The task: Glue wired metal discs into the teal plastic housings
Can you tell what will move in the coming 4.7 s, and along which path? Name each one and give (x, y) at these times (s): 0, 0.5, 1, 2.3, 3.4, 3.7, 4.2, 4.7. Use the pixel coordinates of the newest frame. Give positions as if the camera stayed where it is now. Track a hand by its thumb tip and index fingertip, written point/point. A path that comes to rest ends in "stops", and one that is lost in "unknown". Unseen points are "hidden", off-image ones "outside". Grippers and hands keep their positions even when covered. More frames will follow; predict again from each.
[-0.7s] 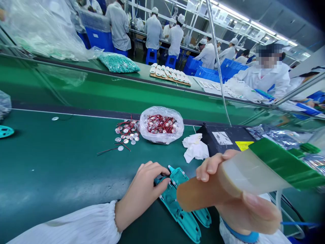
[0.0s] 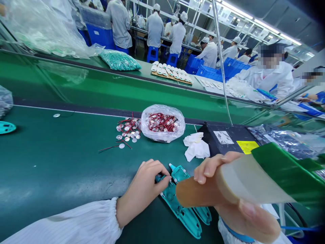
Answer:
glue syringe with green cap: (241, 182) (245, 191) (236, 178) (237, 174) (232, 169) (233, 170) (236, 172) (242, 175)
right hand: (247, 199)/(229, 161) (261, 212)/(236, 169) (252, 193)/(225, 159) (250, 192)/(230, 160) (241, 184)/(224, 156) (243, 183)/(229, 156) (243, 184)/(230, 157) (257, 193)/(235, 157)

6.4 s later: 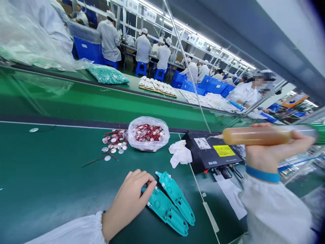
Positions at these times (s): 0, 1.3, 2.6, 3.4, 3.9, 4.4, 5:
glue syringe with green cap: (269, 136) (232, 149) hidden hidden (212, 137) stops
teal plastic housing: (165, 209) (165, 209) (165, 209) (165, 209) (165, 209) (165, 209) (158, 216)
white tissue sheet: (231, 193) (231, 193) (231, 193) (231, 193) (231, 193) (224, 191) (161, 202)
left hand: (156, 181)/(154, 191) (173, 158)/(176, 158) (173, 152)/(180, 151) (131, 172)/(126, 168) unknown
right hand: (289, 134)/(274, 132) (229, 150)/(236, 140) unknown

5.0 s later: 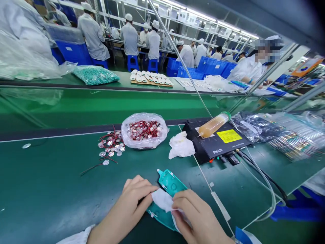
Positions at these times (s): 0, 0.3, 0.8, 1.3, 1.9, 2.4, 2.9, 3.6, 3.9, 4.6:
teal plastic housing: (162, 216) (161, 219) (162, 229) (159, 221) stops
teal plastic housing: (175, 186) (175, 186) (175, 186) (175, 186) (180, 196) (179, 202) (180, 202) (176, 200) (181, 201) (181, 201)
white tissue sheet: (164, 201) (166, 208) (190, 202) (194, 207) (181, 202) (173, 203) (169, 202) (192, 213) (185, 211) (172, 206)
left hand: (158, 192)/(163, 198) (159, 193)/(157, 209) (157, 193)/(152, 212) (165, 168)/(173, 160) (165, 179)/(167, 185) (161, 180)/(160, 191) (160, 180)/(159, 193) (161, 181)/(160, 193) stops
right hand: (180, 207)/(172, 211) (177, 206)/(168, 209) (196, 192)/(188, 192) (196, 209)/(189, 205) (181, 206)/(175, 204) (174, 209)/(168, 206) (176, 210)/(166, 202) (195, 202)/(188, 201) unknown

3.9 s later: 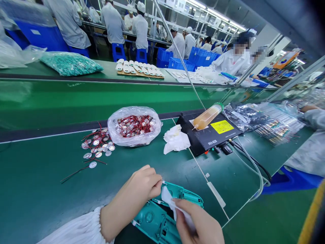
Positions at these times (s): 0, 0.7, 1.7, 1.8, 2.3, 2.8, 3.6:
teal plastic housing: (178, 196) (178, 196) (173, 198) (173, 197) (175, 188) (176, 188) (175, 190)
white tissue sheet: (184, 210) (170, 205) (194, 216) (193, 214) (217, 179) (212, 172) (177, 191)
left hand: (157, 179)/(157, 190) (157, 179)/(158, 190) (157, 179)/(160, 191) (156, 179)/(160, 191) (157, 175)/(160, 188) (157, 174)/(160, 184) (157, 177)/(160, 187)

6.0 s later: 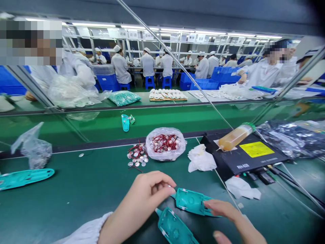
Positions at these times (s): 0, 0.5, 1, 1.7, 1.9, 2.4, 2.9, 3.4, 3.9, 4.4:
teal plastic housing: (196, 203) (198, 193) (193, 197) (192, 196) (192, 195) (191, 195) (193, 195) (193, 196) stops
white tissue sheet: (242, 188) (242, 188) (242, 188) (242, 188) (242, 188) (242, 188) (242, 188) (242, 188) (230, 186) (195, 198)
metal disc with wires: (172, 190) (197, 198) (192, 198) (192, 199) (192, 199) (191, 198) stops
left hand: (172, 187)/(174, 190) (195, 200)/(197, 206) (182, 191)/(186, 192) (183, 189)/(187, 189) (183, 189)/(186, 186) (184, 188)/(187, 187) (185, 186)/(186, 185) (186, 187)/(185, 187) (185, 181)/(187, 181) (189, 187)/(195, 198)

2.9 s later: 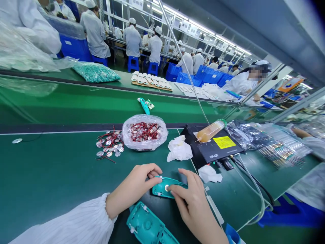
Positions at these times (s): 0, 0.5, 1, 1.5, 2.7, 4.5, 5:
white tissue sheet: (210, 174) (210, 174) (205, 176) (173, 191) (170, 173) (162, 175) (157, 165)
left hand: (162, 178)/(163, 177) (163, 179)/(162, 178) (163, 173)/(165, 173) (167, 180)/(173, 190) (169, 179)/(171, 186) (160, 165)/(159, 175) (158, 158)/(155, 165)
right hand: (179, 190)/(168, 191) (219, 191)/(211, 184) (212, 194)/(200, 185) (186, 204)/(172, 211) (181, 214)/(165, 216) unknown

